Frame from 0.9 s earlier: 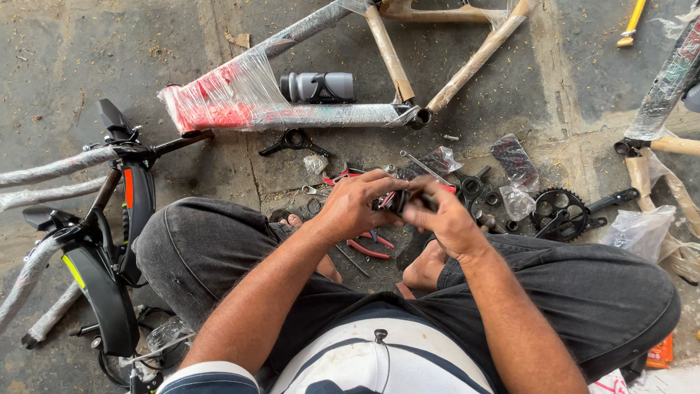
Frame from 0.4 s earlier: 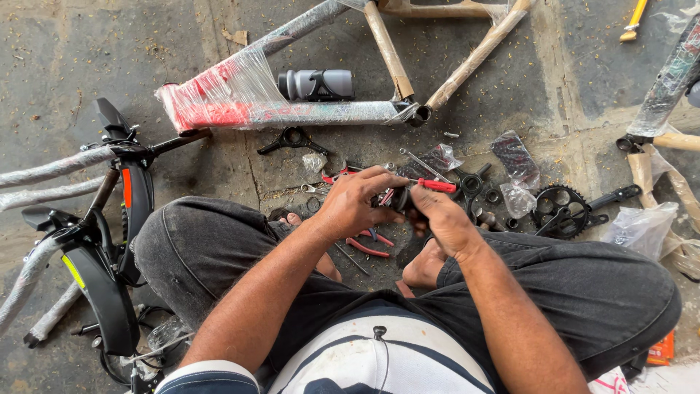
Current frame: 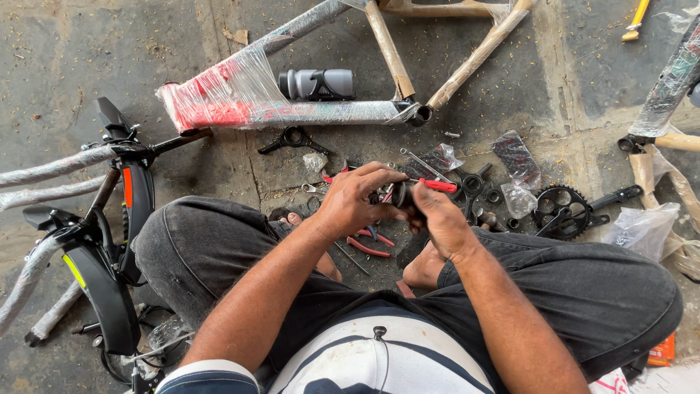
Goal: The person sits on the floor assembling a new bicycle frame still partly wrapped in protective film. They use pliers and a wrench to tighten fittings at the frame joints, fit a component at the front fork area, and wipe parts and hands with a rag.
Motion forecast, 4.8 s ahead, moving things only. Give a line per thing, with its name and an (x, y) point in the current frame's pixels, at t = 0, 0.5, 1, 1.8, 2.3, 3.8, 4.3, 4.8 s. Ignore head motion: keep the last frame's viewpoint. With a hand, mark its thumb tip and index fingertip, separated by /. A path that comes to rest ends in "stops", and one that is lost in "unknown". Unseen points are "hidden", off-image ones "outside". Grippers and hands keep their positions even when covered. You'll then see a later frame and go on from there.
black metal bearing cup: (398, 195) (398, 198) (398, 198) (384, 194) (337, 159) (357, 128) (364, 140) (374, 166)
dirty grey rag: hidden hidden hidden hidden hidden (363, 184) (417, 156) (393, 169)
left hand: (398, 219)/(401, 178) (398, 222)/(401, 180) (399, 221)/(402, 180) (391, 214)/(397, 182) (354, 161)/(344, 143) (363, 144)/(367, 117) (364, 150)/(369, 138) (376, 182)/(376, 162)
right hand: (415, 191)/(401, 198) (411, 201)/(405, 191) (415, 193)/(402, 193) (392, 198)/(383, 207) (409, 221)/(429, 222) (358, 200)/(367, 153) (434, 184)/(425, 152) (398, 173)/(392, 154)

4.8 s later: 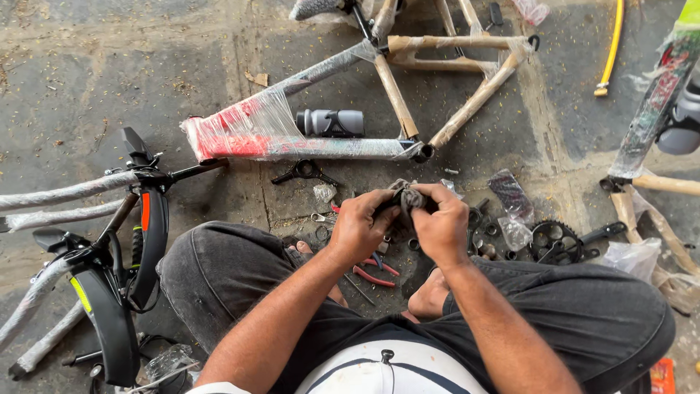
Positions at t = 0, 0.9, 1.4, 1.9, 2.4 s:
black metal bearing cup: (394, 197) (407, 206) (388, 227) (409, 254) (409, 254)
dirty grey rag: (409, 200) (405, 188) (533, 196) (541, 194) (535, 220)
left hand: (394, 212)/(394, 194) (401, 212)/(406, 197) (392, 228)/(390, 225) (404, 237)/(401, 237) (313, 182)/(313, 185)
right hand: (414, 205)/(409, 187) (419, 211)/(420, 199) (558, 200)/(562, 182) (559, 185)/(553, 168) (550, 201)/(548, 198)

